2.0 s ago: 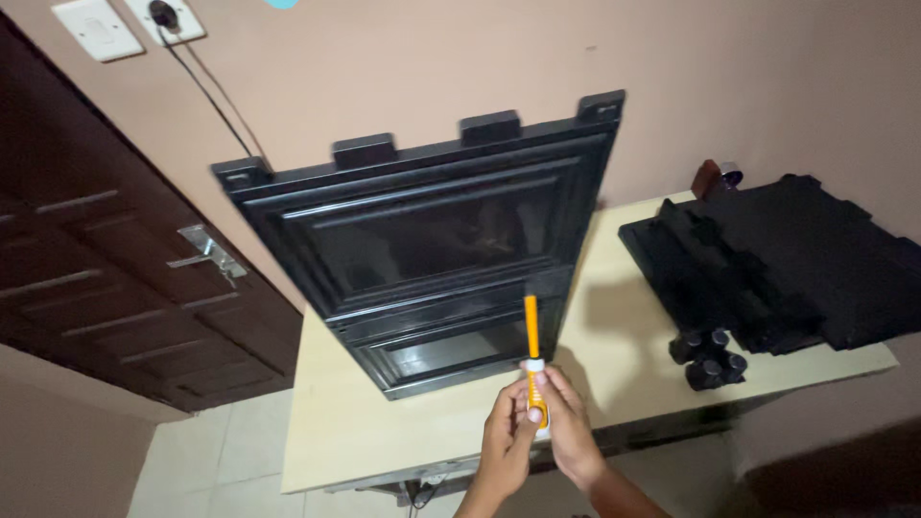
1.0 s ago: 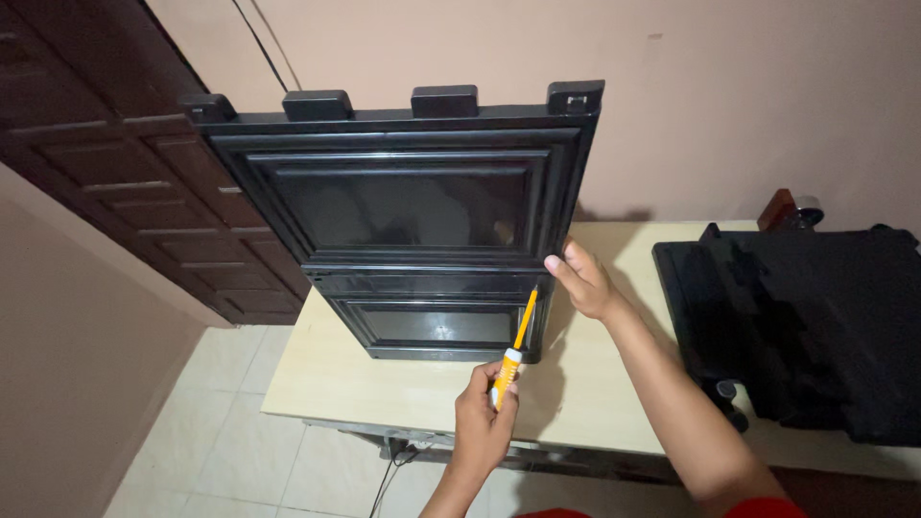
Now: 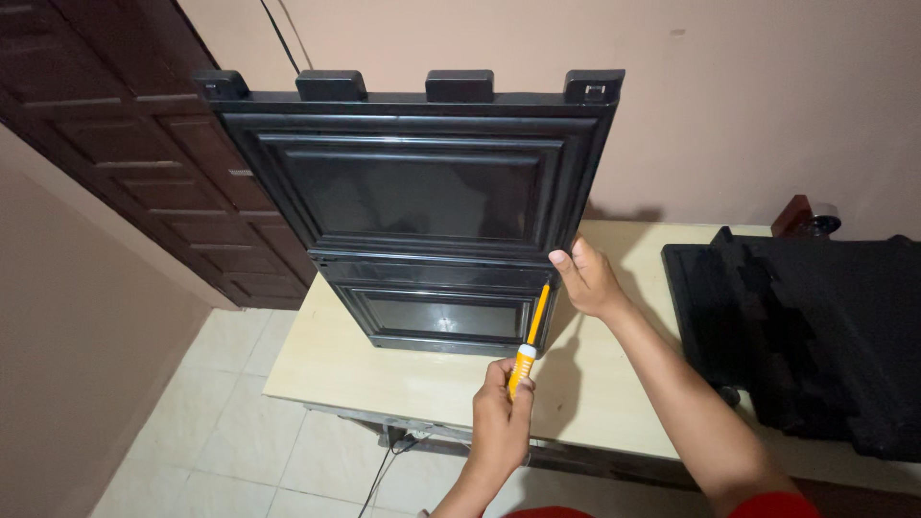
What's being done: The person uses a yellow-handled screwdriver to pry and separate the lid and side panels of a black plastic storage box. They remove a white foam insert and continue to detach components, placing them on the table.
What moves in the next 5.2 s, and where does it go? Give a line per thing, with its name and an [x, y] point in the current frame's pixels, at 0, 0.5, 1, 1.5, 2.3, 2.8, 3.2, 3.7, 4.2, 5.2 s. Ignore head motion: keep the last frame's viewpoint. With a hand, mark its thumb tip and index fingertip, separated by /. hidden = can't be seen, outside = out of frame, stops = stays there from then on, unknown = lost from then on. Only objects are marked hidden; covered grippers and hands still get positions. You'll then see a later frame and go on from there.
yellow-handled screwdriver: [528, 347] [529, 346] [527, 344] [530, 345] [515, 331] [465, 358] [329, 319] [304, 246] [293, 243] [396, 333]
black plastic side panel with tabs: [417, 190] [421, 185] [423, 187] [426, 188] [430, 180] [440, 176] [468, 176] [477, 180] [489, 181] outside
left hand: [525, 378]/[524, 370] [527, 377]/[527, 370] [526, 374]/[523, 367] [528, 376]/[523, 367] [515, 364]/[508, 348] [476, 382]/[471, 378] [358, 310]/[360, 321] [335, 252]/[336, 244] [324, 253]/[330, 242] [426, 338]/[431, 321]
right hand: [555, 251]/[548, 234] [556, 249]/[550, 229] [555, 247]/[548, 228] [554, 245]/[547, 224] [564, 242]/[558, 218] [572, 239]/[563, 216] [580, 243]/[572, 217] [585, 243]/[581, 220] [603, 271]/[595, 253] outside

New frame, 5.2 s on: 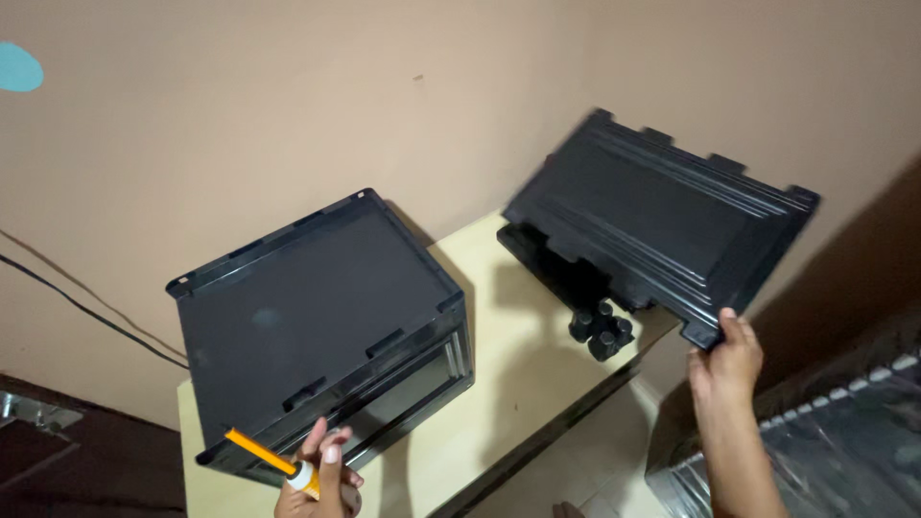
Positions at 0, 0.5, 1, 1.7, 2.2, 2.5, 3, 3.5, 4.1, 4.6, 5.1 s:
yellow-handled screwdriver: [295, 472] [338, 456] [354, 456] [366, 459] [403, 442] [404, 444] [445, 338] [429, 300] [476, 238] [491, 280] [477, 343]
black plastic side panel with tabs: [659, 219] [675, 232] [663, 232] [623, 218] stops
black plastic storage box: [328, 338] [328, 338] [328, 338] [328, 338] [328, 338] [328, 338] [328, 338] [312, 321] [359, 301] [369, 301] [381, 297]
white textured door panel: hidden hidden hidden hidden hidden hidden hidden [177, 392] [268, 397] [293, 406] [340, 411]
left hand: [332, 451]/[325, 431] [370, 433]/[363, 418] [384, 434]/[376, 420] [373, 466]/[381, 433] [403, 471]/[375, 434] [400, 506]/[375, 450] [207, 456]/[158, 423] [243, 447]/[224, 426] [374, 406]/[351, 395] [420, 406]/[390, 392] [221, 315]/[201, 311]
right hand: [726, 310]/[724, 308] [742, 300]/[741, 298] [729, 288]/[722, 287] [668, 303]/[664, 301] [428, 466]/[413, 460] [414, 458]/[400, 454] [416, 342]/[423, 355] [396, 300]/[408, 313] [450, 248]/[460, 255] [462, 289]/[472, 294] [441, 364]/[453, 360]

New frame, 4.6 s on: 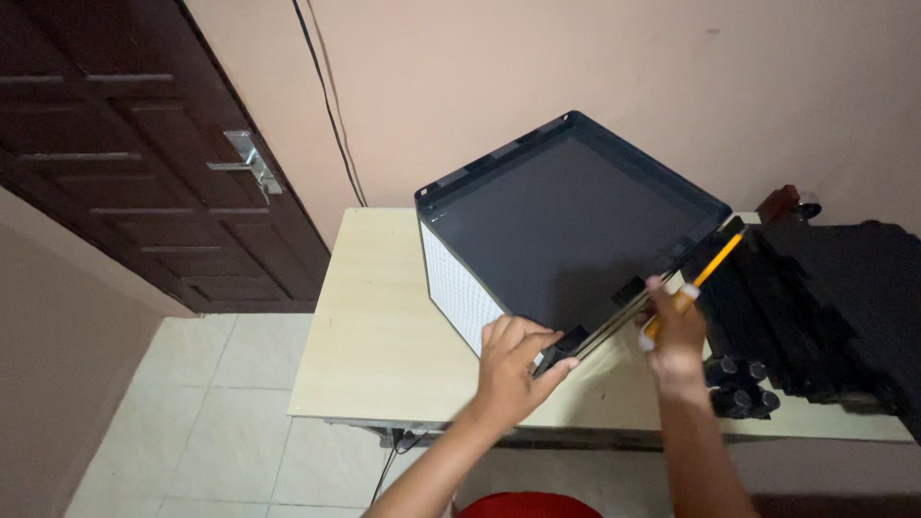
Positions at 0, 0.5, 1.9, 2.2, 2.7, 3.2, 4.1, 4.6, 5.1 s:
yellow-handled screwdriver: [691, 291] [648, 342] [694, 227] [686, 235] [706, 285] [684, 278] [692, 285] [707, 295] [686, 402]
black plastic storage box: [561, 242] [568, 244] [536, 242] [535, 239] [537, 238] [535, 235] [545, 241] [554, 232] [547, 238]
white textured door panel: [458, 292] [489, 318] [537, 337] [526, 336] [520, 335] [518, 333] [513, 374] [518, 395] [532, 398]
left hand: [579, 365]/[560, 335] [436, 183]/[419, 171] [445, 282]/[430, 262] [437, 278]/[425, 258] [621, 384]/[597, 350] [619, 351]/[605, 350] [623, 436]/[605, 437] [597, 496]/[586, 477] [414, 320]/[420, 266]
right hand: [654, 281]/[660, 291] [603, 338]/[608, 339] [666, 263]/[678, 254] [657, 263]/[667, 260] [666, 289]/[662, 290] [653, 286]/[649, 286] [659, 293]/[659, 294] [672, 289]/[669, 287] [653, 408]/[648, 409]

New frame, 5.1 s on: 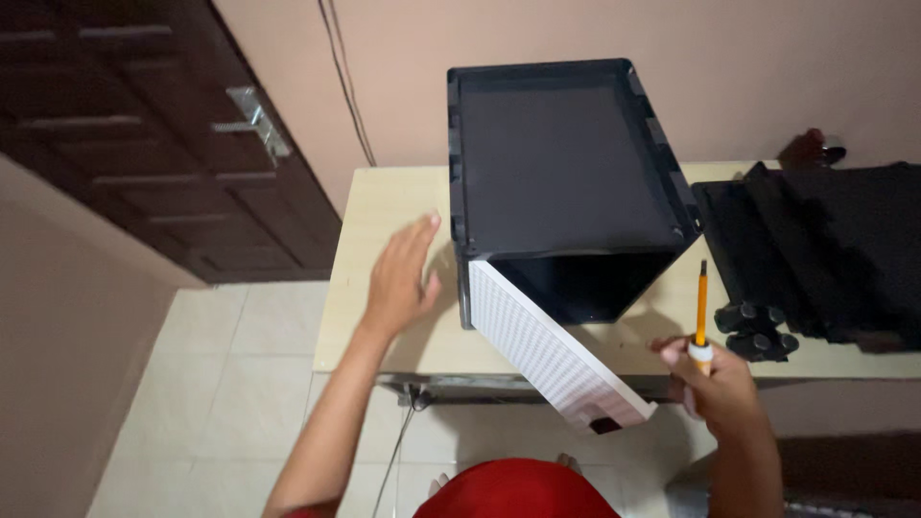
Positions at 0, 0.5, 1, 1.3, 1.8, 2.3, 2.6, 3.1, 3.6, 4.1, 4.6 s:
yellow-handled screwdriver: [701, 345] [684, 428] [758, 357] [787, 319] [786, 347] [820, 403] [595, 360] [500, 323] [503, 307] [507, 310] [510, 310]
black plastic storage box: [561, 184] [557, 185] [540, 186] [531, 169] [523, 164] [509, 164] [509, 164] [509, 164] [520, 168] stops
white textured door panel: [547, 350] [557, 353] [611, 334] [646, 310] [649, 317] [652, 306] stops
left hand: [429, 275]/[434, 218] [457, 253]/[468, 184] [488, 269]/[479, 202] [527, 256]/[504, 194] [535, 253]/[507, 191] [545, 308]/[506, 246] [566, 407]/[565, 359] [495, 346]/[490, 313] [496, 333]/[490, 301] [502, 334]/[497, 304] [506, 333]/[502, 307]
right hand: [668, 353]/[663, 355] [645, 422]/[646, 423] [722, 344]/[721, 346] [754, 306]/[749, 314] [751, 337]/[748, 342] [813, 396]/[786, 378] [597, 365]/[577, 352] [601, 216]/[631, 208] [574, 218]/[591, 242] [568, 220]/[588, 240] [570, 216]/[590, 251]

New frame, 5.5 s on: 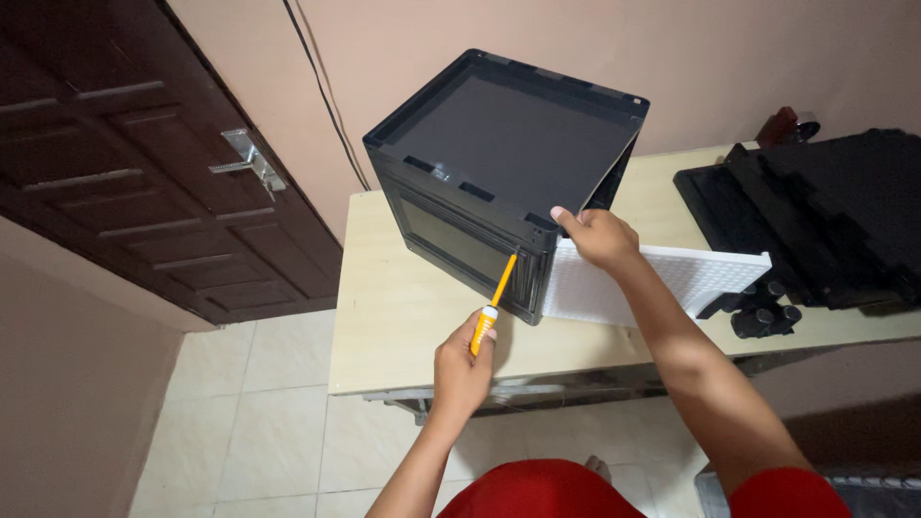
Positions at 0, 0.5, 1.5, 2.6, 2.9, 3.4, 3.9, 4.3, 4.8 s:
yellow-handled screwdriver: [492, 308] [491, 290] [491, 286] [514, 345] [527, 364] [538, 360] [546, 361] [548, 361] [555, 358]
white textured door panel: [648, 283] [648, 283] [648, 283] [654, 287] [657, 286] [671, 287] [671, 281] stops
left hand: [489, 331]/[484, 310] [487, 309]/[481, 290] [484, 308]/[480, 288] [504, 367]/[505, 357] [524, 381]/[527, 375] [540, 378]/[535, 363] [550, 375]/[541, 364] [553, 377]/[545, 366] [562, 375]/[548, 364]
right hand: [554, 210]/[576, 246] [560, 206]/[573, 240] [561, 211]/[577, 247] [586, 255]/[587, 242] [588, 251]/[588, 238] [592, 249]/[591, 233] [581, 246]/[577, 233] stops

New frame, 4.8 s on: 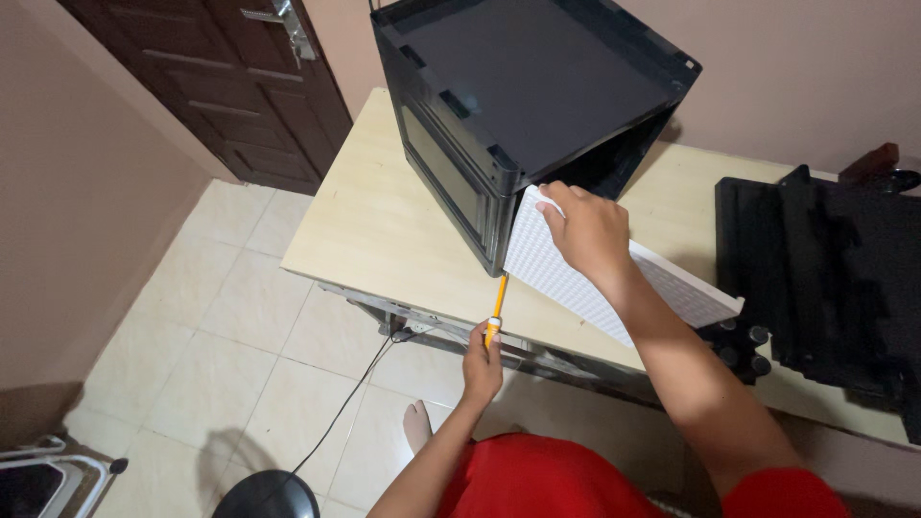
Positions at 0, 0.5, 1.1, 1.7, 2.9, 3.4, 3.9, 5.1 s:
yellow-handled screwdriver: [495, 318] [510, 312] [510, 298] [514, 341] [499, 335] [500, 340] [506, 345] [539, 302]
white textured door panel: [604, 273] [605, 268] [604, 270] [667, 303] outside outside stops
left hand: [494, 336]/[488, 321] [520, 335]/[503, 316] [527, 317]/[508, 299] [522, 368]/[510, 346] [506, 360]/[498, 338] [506, 368]/[498, 346] [511, 376]/[508, 351] [445, 333]/[431, 278]
right hand: [541, 205]/[545, 193] [542, 195]/[547, 184] [541, 194]/[546, 182] [719, 217]/[735, 210] outside unknown

